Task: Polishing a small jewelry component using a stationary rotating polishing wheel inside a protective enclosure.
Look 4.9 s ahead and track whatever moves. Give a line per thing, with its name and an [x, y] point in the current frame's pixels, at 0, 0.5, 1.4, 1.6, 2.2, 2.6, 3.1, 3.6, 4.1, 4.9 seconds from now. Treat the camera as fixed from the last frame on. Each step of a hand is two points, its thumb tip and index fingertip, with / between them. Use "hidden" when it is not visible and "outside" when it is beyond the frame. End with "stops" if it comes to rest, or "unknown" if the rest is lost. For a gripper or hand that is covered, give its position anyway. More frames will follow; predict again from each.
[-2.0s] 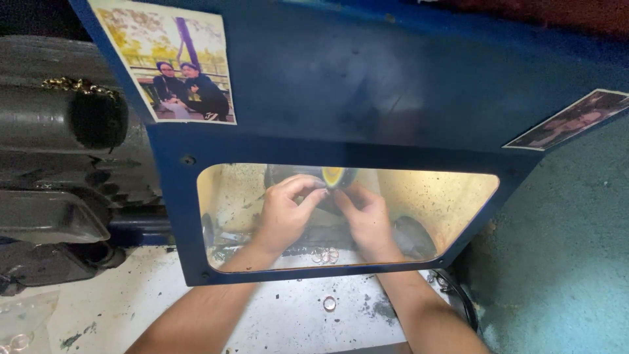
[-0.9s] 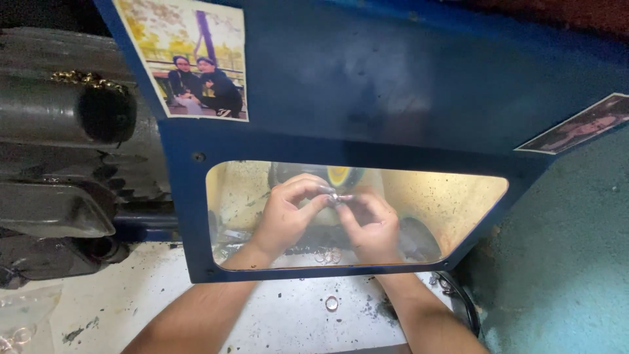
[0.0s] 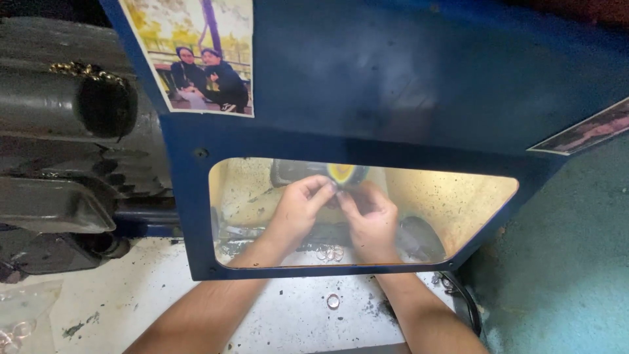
small shiny metal ring: [338, 189] [340, 192] [338, 187] [339, 188] [335, 187] [336, 188] [343, 203] [336, 188] [340, 199] [335, 187]
left hand: [334, 184]/[343, 188] [340, 187]/[348, 196] [338, 183]/[345, 189] [340, 184]/[347, 191] [336, 185]/[341, 192] [337, 186]/[341, 194] [339, 201]/[338, 195] [336, 192]/[336, 188] [335, 198]/[338, 191] [332, 187]/[336, 188]
right hand: [335, 188]/[338, 188] [340, 200]/[347, 194] [337, 193]/[343, 188] [335, 194]/[342, 188] [333, 194]/[341, 188] [335, 194]/[343, 189] [345, 203]/[349, 201] [338, 193]/[336, 190] [342, 199]/[344, 195] [339, 188]/[335, 191]

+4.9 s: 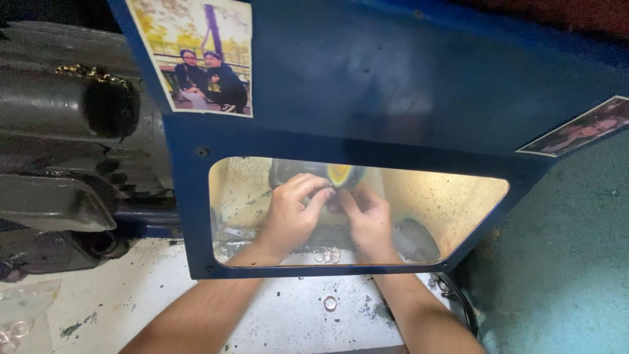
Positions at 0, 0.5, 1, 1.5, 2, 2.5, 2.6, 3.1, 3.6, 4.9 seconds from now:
small shiny metal ring: [334, 189] [335, 189] [344, 198] [337, 196] [334, 190] [334, 188] [339, 193] [335, 187] [333, 187] [335, 204]
left hand: [331, 189]/[335, 190] [329, 188]/[334, 190] [338, 198]/[341, 198] [332, 193]/[336, 191] [333, 187]/[340, 188] [331, 187]/[339, 188] [337, 190]/[344, 193] [332, 185]/[342, 190] [332, 186]/[341, 189] [334, 206]/[334, 197]
right hand: [338, 190]/[335, 194] [340, 189]/[337, 193] [346, 197]/[348, 194] [336, 205]/[342, 199] [330, 196]/[336, 190] [330, 192]/[336, 189] [332, 201]/[339, 197] [332, 193]/[338, 190] [329, 192]/[336, 189] [341, 205]/[344, 200]

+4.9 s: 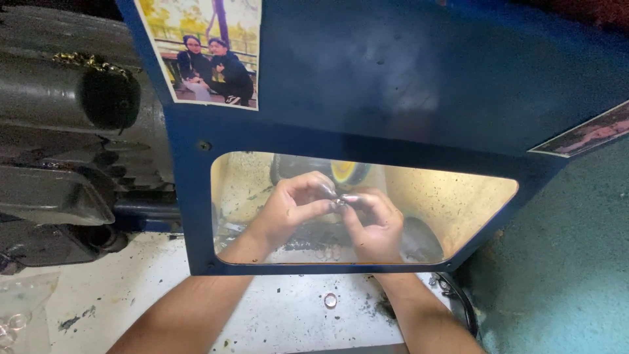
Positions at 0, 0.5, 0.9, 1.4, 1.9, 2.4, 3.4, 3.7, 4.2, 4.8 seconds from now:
small shiny metal ring: [337, 201] [337, 188] [334, 183] [340, 201] [331, 183] [344, 204] [333, 183] [337, 184] [339, 185] [347, 214]
left hand: [336, 203]/[337, 194] [336, 192]/[337, 187] [327, 184]/[331, 185] [338, 198]/[341, 197] [327, 183]/[335, 189] [339, 199]/[344, 202] [332, 185]/[343, 189] [334, 185]/[344, 189] [335, 184]/[347, 188] [343, 210]/[349, 205]
right hand: [343, 202]/[346, 197] [341, 188]/[340, 184] [335, 184]/[329, 189] [345, 204]/[347, 199] [332, 187]/[333, 185] [344, 208]/[350, 207] [333, 189]/[339, 187] [335, 191]/[341, 192] [339, 191]/[345, 192] [348, 221]/[355, 217]

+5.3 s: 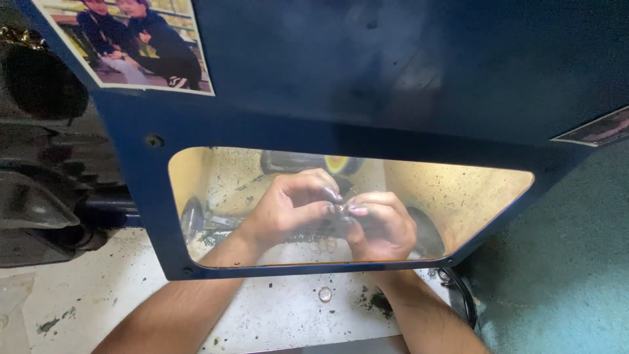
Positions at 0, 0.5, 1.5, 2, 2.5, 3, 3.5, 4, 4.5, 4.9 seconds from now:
small shiny metal ring: [341, 208] [341, 207] [332, 174] [336, 181] [335, 208] [335, 235] [335, 263] [335, 251] [338, 245] [338, 247]
left hand: [334, 206]/[339, 198] [337, 210]/[343, 202] [328, 177]/[330, 169] [331, 181]/[331, 181] [326, 203]/[325, 176] [325, 186]/[328, 185] [327, 189]/[328, 187] [329, 190]/[330, 188] [332, 253]/[334, 239] [334, 249]/[333, 238]
right hand: [346, 214]/[350, 210] [343, 217]/[347, 208] [331, 175]/[328, 177] [338, 181]/[336, 181] [334, 209]/[334, 200] [335, 262]/[328, 261] [334, 260]/[334, 256] [339, 249]/[342, 244] [345, 245]/[349, 245] [344, 249]/[349, 248]

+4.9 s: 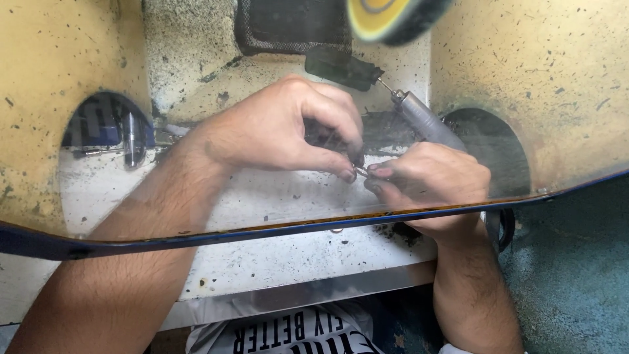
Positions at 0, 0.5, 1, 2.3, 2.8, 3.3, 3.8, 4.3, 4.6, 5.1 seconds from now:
small shiny metal ring: [360, 171] [360, 171] [358, 171] [342, 172] [342, 172] hidden hidden hidden hidden hidden
rose-gold metal ring: [337, 230] [337, 230] [337, 230] [337, 230] [333, 222] [347, 111] [360, 95] [357, 100] [362, 112] [360, 109]
thin metal ring: hidden hidden hidden hidden hidden hidden hidden hidden [345, 112] [334, 175]
left hand: [357, 179]/[355, 163] [355, 182]/[352, 161] [354, 183]/[354, 166] [354, 138]/[358, 128] [355, 126]/[362, 116] [347, 140]/[348, 111] [362, 109]/[375, 75] [365, 112]/[370, 90] [349, 131]/[358, 96] [356, 261]/[349, 214]
right hand: [369, 176]/[377, 175] [370, 175]/[379, 170] [359, 173]/[367, 166] [349, 187]/[358, 186] [328, 234]/[336, 223] [348, 114]/[355, 93] [356, 87]/[361, 64] [359, 94]/[360, 77] [372, 107]/[372, 91] [364, 107]/[368, 100]

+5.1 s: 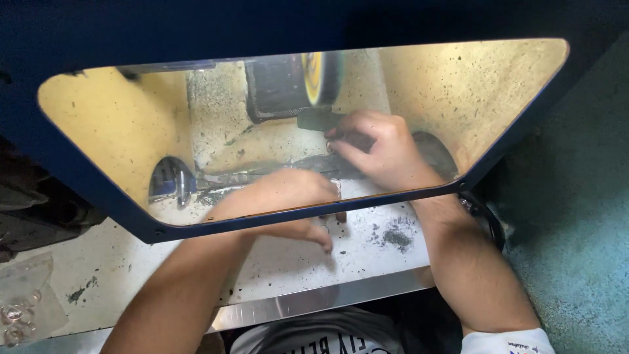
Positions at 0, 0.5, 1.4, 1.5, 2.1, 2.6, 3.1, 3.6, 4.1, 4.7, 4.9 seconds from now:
rose-gold metal ring: [329, 144] [324, 131] [317, 109] [316, 107] [314, 111] [321, 114] [313, 105] [320, 121] [318, 108] [316, 116] [325, 120]
thin metal ring: [320, 194] [323, 235] stops
left hand: [339, 253]/[333, 221] [322, 137]/[324, 129] [315, 109]/[322, 109] [312, 104]/[320, 109] [312, 114]/[315, 114] [315, 111]/[320, 112] [313, 108]/[319, 111] [314, 118]/[312, 113] [319, 110]/[321, 113] [315, 119]/[311, 121] [319, 123]/[317, 120]
right hand: [329, 141]/[331, 136] [328, 125]/[329, 114] [312, 109]/[316, 106] [311, 109]/[313, 109] [316, 118]/[317, 118] [320, 115]/[317, 117] [320, 107]/[317, 120] [321, 120]/[323, 112] [317, 108]/[314, 117] [321, 117]/[323, 116] [323, 121]/[325, 113]

